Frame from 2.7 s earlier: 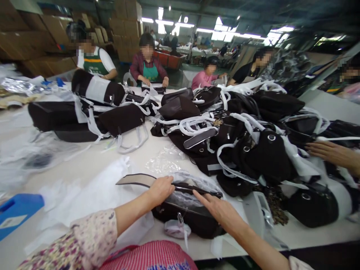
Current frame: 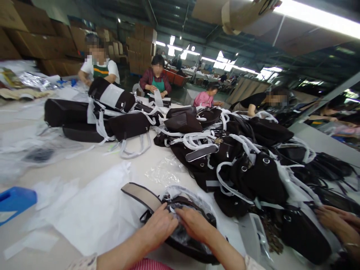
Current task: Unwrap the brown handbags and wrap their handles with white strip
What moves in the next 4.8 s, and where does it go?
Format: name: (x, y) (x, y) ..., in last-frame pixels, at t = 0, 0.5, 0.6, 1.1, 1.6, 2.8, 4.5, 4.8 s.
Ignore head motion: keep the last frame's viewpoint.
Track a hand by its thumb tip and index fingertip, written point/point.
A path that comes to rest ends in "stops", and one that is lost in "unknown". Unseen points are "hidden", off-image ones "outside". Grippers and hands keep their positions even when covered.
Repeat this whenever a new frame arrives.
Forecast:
dark brown handbag: (183, 229) (194, 227) (193, 226) (190, 227) (185, 229) (184, 226) (180, 230) (179, 229)
left hand: (172, 222)/(173, 226) (182, 244)/(194, 203) (183, 240)/(196, 207) (217, 245)/(218, 247) (147, 217)/(153, 210) (161, 215)/(159, 194) (167, 256)/(175, 256) (151, 233)/(155, 236)
right hand: (185, 217)/(176, 212) (222, 249)/(228, 217) (223, 248)/(232, 218) (224, 254)/(229, 224) (181, 222)/(174, 210) (210, 218)/(203, 212) (166, 230)/(163, 233) (162, 222)/(167, 213)

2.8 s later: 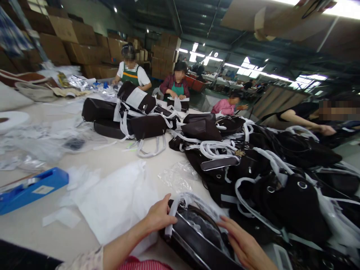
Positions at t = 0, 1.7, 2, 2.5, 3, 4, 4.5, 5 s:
dark brown handbag: (196, 238) (194, 241) (193, 240) (195, 249) (187, 244) (187, 246) (193, 247) (193, 251)
left hand: (173, 220)/(171, 198) (179, 265)/(187, 268) (164, 236)/(168, 240) (172, 216)/(166, 215) (153, 212)/(149, 211) (213, 263)/(216, 259) (230, 269)/outside (228, 267)/outside
right hand: (227, 237)/(218, 228) (180, 237)/(176, 240) (177, 228)/(180, 219) (185, 217)/(184, 213) (224, 235)/(221, 234) unknown

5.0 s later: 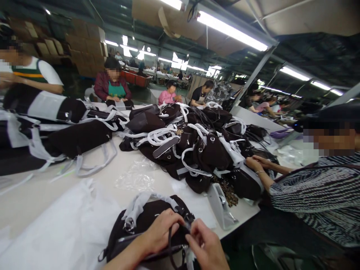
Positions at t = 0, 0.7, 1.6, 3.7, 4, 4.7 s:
dark brown handbag: (151, 236) (157, 227) (157, 229) (152, 222) (131, 236) (128, 249)
left hand: (178, 226)/(185, 227) (123, 228)/(123, 213) (121, 230)/(125, 231) (146, 174)/(146, 173) (146, 215)/(147, 204) (137, 241)/(146, 225)
right hand: (184, 236)/(190, 242) (185, 237)/(183, 230) (211, 209)/(211, 211) unknown

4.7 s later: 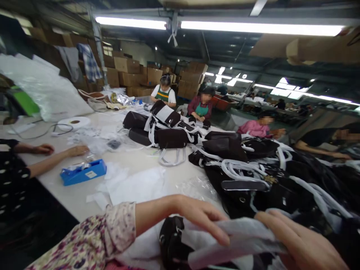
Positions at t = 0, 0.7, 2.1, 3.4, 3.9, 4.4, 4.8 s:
dark brown handbag: (202, 248) (212, 246) (228, 256) (207, 209) (207, 219) (217, 231) (218, 241)
white wrapping strip: hidden hidden hidden hidden (177, 213) (202, 224) (243, 243)
left hand: (225, 252)/(226, 246) (272, 221)/(251, 226) (257, 246)/(243, 248) (234, 199)/(224, 197) (246, 192)/(228, 197) (261, 202)/(236, 211) (247, 235)/(245, 219)
right hand: (279, 244)/(250, 221) (285, 259)/(288, 240) (179, 193)/(181, 186) unknown

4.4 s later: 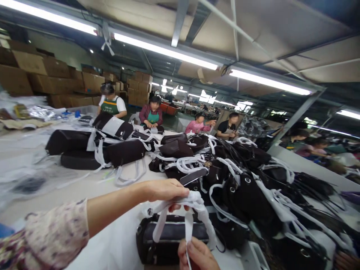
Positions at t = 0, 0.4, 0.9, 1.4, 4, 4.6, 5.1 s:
dark brown handbag: (173, 240) (178, 247) (184, 234) (179, 237) (164, 224) (175, 219) (175, 234)
white wrapping strip: (166, 237) (195, 234) (221, 252) (207, 216) (183, 216) (200, 201) (207, 201)
left hand: (197, 194)/(185, 210) (194, 227)/(193, 212) (205, 216)/(203, 212) (201, 212)/(196, 212) (191, 183)/(184, 191) (195, 188)/(194, 185) (194, 188)/(195, 188)

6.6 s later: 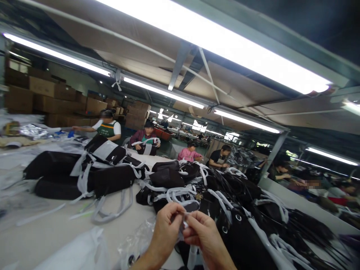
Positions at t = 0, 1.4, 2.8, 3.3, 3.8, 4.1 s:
left hand: (180, 216)/(185, 218) (178, 216)/(184, 222) (178, 213)/(180, 220) (175, 221)/(181, 227) (173, 218)/(179, 223) (175, 219)/(180, 222)
right hand: (184, 213)/(186, 223) (184, 217)/(188, 221) (183, 216)/(182, 219) (184, 215)/(186, 221) (183, 215)/(184, 215) (183, 216)/(182, 214)

